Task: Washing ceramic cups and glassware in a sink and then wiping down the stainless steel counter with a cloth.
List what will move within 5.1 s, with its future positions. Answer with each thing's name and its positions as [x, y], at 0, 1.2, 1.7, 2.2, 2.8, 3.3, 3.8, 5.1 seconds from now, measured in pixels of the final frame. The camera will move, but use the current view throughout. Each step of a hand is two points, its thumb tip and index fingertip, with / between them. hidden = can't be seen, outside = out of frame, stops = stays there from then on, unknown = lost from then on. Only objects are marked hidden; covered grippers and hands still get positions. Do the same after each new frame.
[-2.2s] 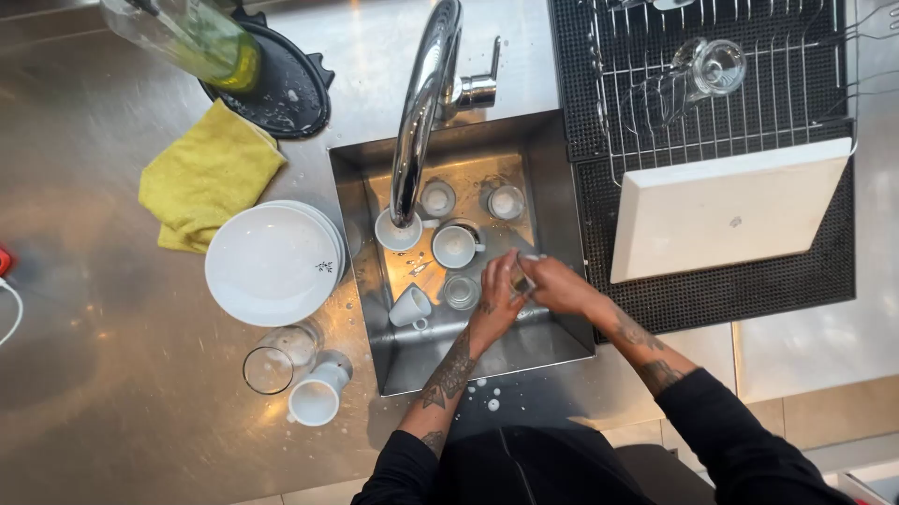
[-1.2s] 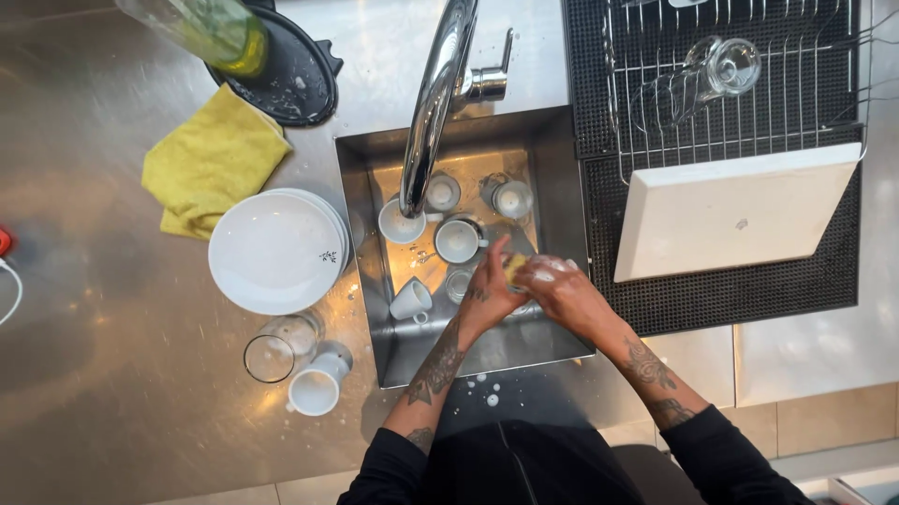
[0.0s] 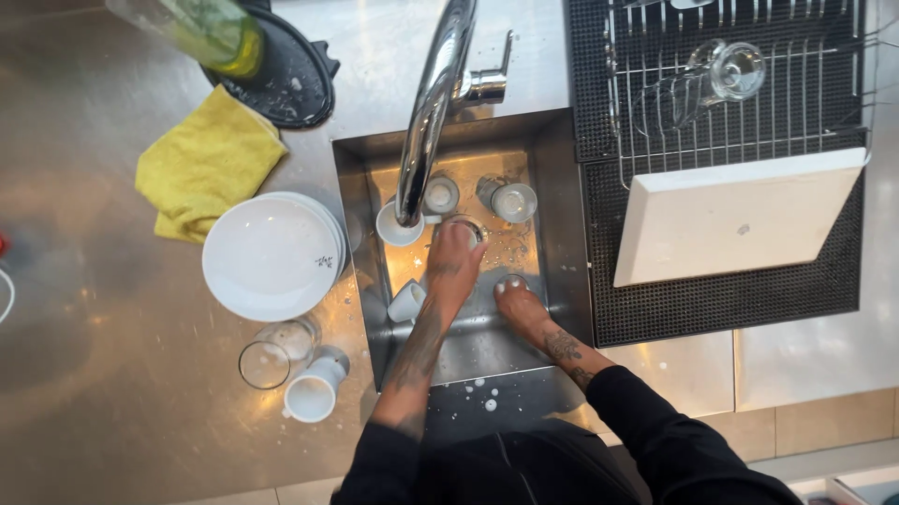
yellow sponge: hidden [519, 278] [503, 270] [493, 290] [477, 305] [454, 309] stops
chrome faucet spout: [434, 98] [434, 98] [434, 98] [434, 98] [434, 98] [434, 98] [470, 69] [478, 90]
chrome faucet lever: [506, 55] [506, 55] [506, 55] [506, 55] [506, 55] [501, 51] [509, 34] [499, 51]
small clear glass: [456, 292] [456, 292] [450, 274] [480, 319] [441, 294] [377, 180] [484, 168] [475, 242]
left hand: [489, 248]/[467, 226] [518, 292]/[519, 262] [463, 300]/[462, 276] [474, 303]/[479, 284] [463, 299]/[423, 266] [398, 169]/[378, 166] [496, 185]/[463, 149] [452, 215]/[480, 219]
right hand: [510, 307]/[504, 293] [531, 288]/[532, 278] [510, 286]/[520, 267] [499, 297]/[499, 279] [490, 295]/[501, 263] [507, 73]/[494, 33] [494, 74]/[499, 48] [507, 70]/[494, 21]

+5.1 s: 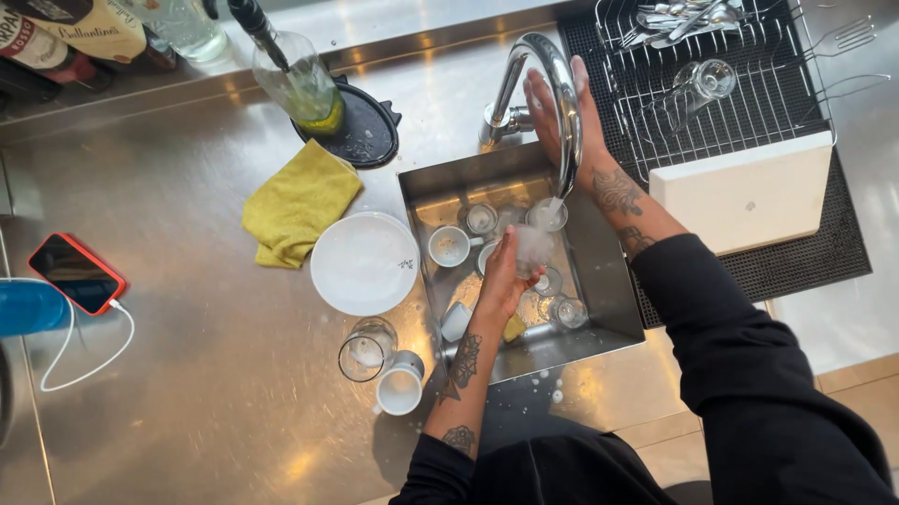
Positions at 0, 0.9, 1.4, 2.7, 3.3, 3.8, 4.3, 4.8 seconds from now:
chrome faucet lever: [539, 95] hidden hidden [544, 92] [544, 92] [557, 91] stops
small clear glass: [530, 250] [514, 232] [509, 260] [711, 288] stops
small clear glass: [545, 282] hidden hidden [529, 280] [500, 282] [513, 273] [516, 253] [513, 230]
left hand: [509, 227]/[530, 233] [480, 237]/[489, 234] [507, 250]/[494, 250] [532, 299]/[548, 279] [514, 289]/[496, 268] [517, 269]/[517, 260] [499, 246]/[506, 240] [540, 232]/[509, 213]
right hand: [543, 111]/[532, 77] [503, 246]/[511, 224] [516, 239]/[509, 246] [663, 309]/[714, 277] [559, 153]/[560, 120] [541, 107]/[543, 84] [535, 112]/[521, 87] [512, 204]/[498, 222]

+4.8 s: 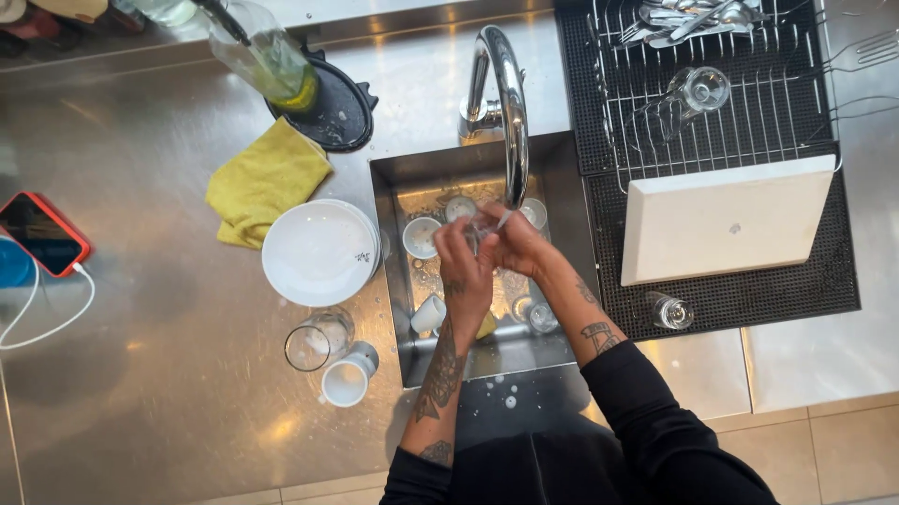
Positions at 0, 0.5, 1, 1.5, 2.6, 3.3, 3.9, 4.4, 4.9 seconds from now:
small clear glass: [478, 233] [481, 235] [520, 236] [676, 322] [685, 321] stops
small clear glass: [541, 317] [541, 317] [541, 317] [537, 316] [485, 240] [487, 232] [537, 227] [710, 316] [708, 321]
small clear glass: hidden hidden hidden hidden hidden hidden hidden [512, 204] [490, 239]
left hand: [500, 240]/[470, 217] [456, 244]/[483, 248] [491, 256]/[485, 233] [533, 332]/[546, 327] [461, 257]/[471, 259] [478, 223]/[474, 205] [504, 237]/[513, 237] [521, 233]/[523, 195] [464, 241]/[481, 232]
right hand: [482, 205]/[466, 221] [477, 259]/[485, 221] [501, 264]/[515, 233] [639, 325]/[683, 304] [474, 256]/[494, 216] [496, 216]/[488, 216] [525, 247]/[546, 189] [702, 344]/[712, 287] [663, 339]/[683, 304]

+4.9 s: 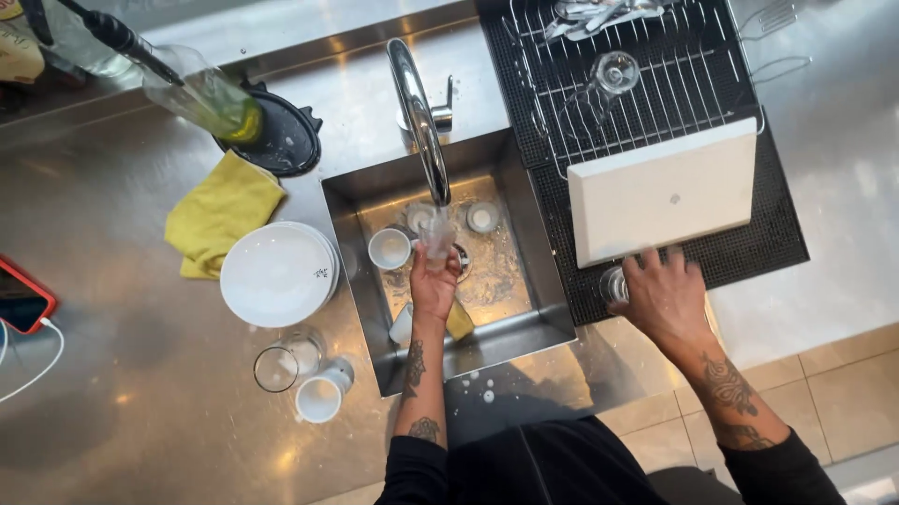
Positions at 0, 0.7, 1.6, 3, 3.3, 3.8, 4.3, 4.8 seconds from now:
small clear glass: [437, 238] [440, 234] [442, 227] [669, 288] stops
small clear glass: hidden hidden hidden [443, 234] [440, 239] [442, 242] [460, 256] [401, 249]
small clear glass: [482, 217] [482, 217] [482, 217] [482, 217] [482, 217] [482, 217] [480, 216] [443, 240]
left hand: [421, 245]/[437, 235] [413, 246]/[438, 251] [419, 222]/[444, 215] [426, 240]/[437, 223] [421, 239]/[443, 256] [417, 234]/[440, 221] [438, 244]/[454, 246] [417, 242]/[391, 233]
right hand: [616, 309]/[630, 273] [437, 255]/[443, 216] [427, 254]/[439, 204] [499, 279]/[516, 239] [426, 268]/[435, 228] [448, 268]/[449, 219] [480, 229]/[477, 215] [443, 257]/[455, 226]

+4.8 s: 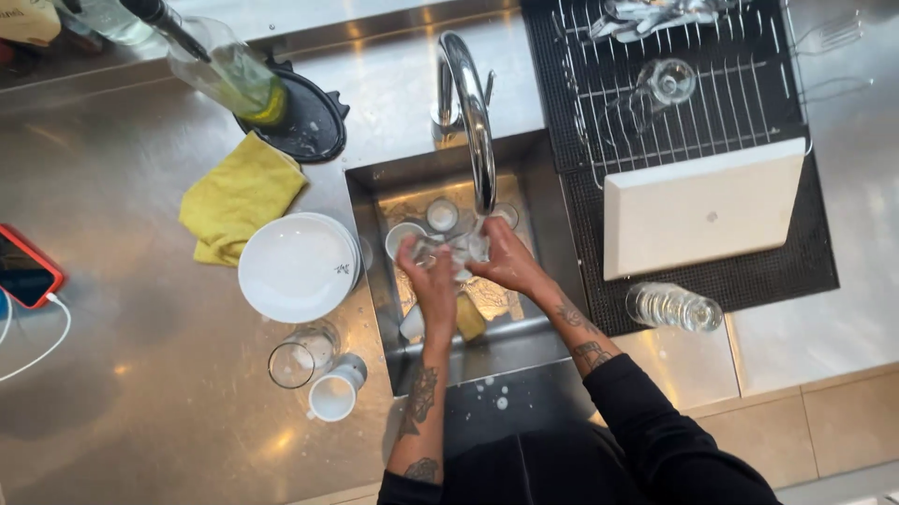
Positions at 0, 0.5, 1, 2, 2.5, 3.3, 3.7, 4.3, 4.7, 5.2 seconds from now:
small clear glass: [428, 255] [414, 295] [432, 306] [467, 258] [477, 259] [395, 289] [397, 307] [409, 308] [414, 311] [553, 312]
small clear glass: [471, 248] [466, 239] [474, 255] [481, 255] [484, 253] [408, 295] [414, 314] [435, 313] [448, 311] [593, 326]
small clear glass: [503, 217] [503, 217] [503, 217] [503, 217] [492, 214] [464, 252] [461, 262] [466, 263] [495, 302] [637, 343]
left hand: [446, 250]/[419, 238] [429, 300]/[405, 288] [418, 296]/[420, 295] [453, 250]/[466, 231] [444, 243]/[478, 232] [426, 290]/[378, 275] [423, 307]/[382, 294] [422, 301]/[403, 301] [429, 315]/[396, 305] [623, 363]/[544, 311]
right hand: [469, 265]/[483, 234] [471, 246]/[482, 230] [470, 276]/[471, 235] [481, 281]/[487, 238] [483, 212]/[488, 206] [461, 269]/[472, 229] [456, 280]/[458, 244] [465, 281]/[474, 241] [506, 315]/[498, 284] [606, 362]/[643, 297]

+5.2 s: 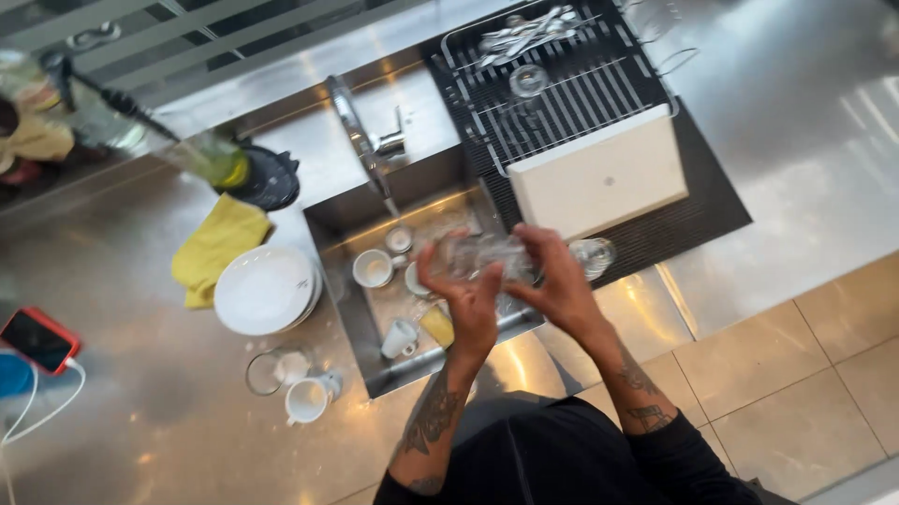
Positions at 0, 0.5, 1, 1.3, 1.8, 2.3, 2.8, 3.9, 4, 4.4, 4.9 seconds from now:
small clear glass: [457, 257] [527, 252] [582, 249] [609, 247] [609, 247] [609, 247] [609, 247] [609, 247] [609, 247] hidden hidden
small clear glass: [485, 258] [547, 252] [597, 248] [623, 246] [623, 246] [623, 246] [623, 246] [623, 246] [623, 246] hidden hidden
small clear glass: [514, 260] [571, 252] [616, 247] [638, 244] [638, 244] [638, 244] [638, 244] [638, 244] [638, 244] hidden hidden
small clear glass: [399, 240] [399, 240] [399, 240] [399, 240] [403, 236] [407, 258] [415, 256] [414, 247] [453, 224] [615, 233] [601, 248]
small clear glass: hidden hidden hidden hidden hidden [377, 286] [404, 301] [412, 292] [417, 286] [418, 251] [411, 234]
left hand: [495, 268]/[433, 243] [697, 231]/[701, 194] [680, 245]/[663, 221] [436, 252]/[413, 236] [411, 237]/[398, 214] [381, 280]/[378, 279] [412, 299]/[398, 296] [395, 280]/[406, 271] [401, 272]/[406, 263] [394, 244]/[414, 234] [388, 230]/[402, 225]
right hand: [507, 290]/[520, 229] [636, 253]/[658, 231] [621, 265]/[625, 247] [612, 315]/[617, 312] [469, 294]/[471, 283] [414, 261]/[403, 239] [400, 266]/[406, 242] [410, 221]/[422, 231] [421, 230]/[446, 212] [567, 234]/[604, 222] [566, 252]/[597, 237]

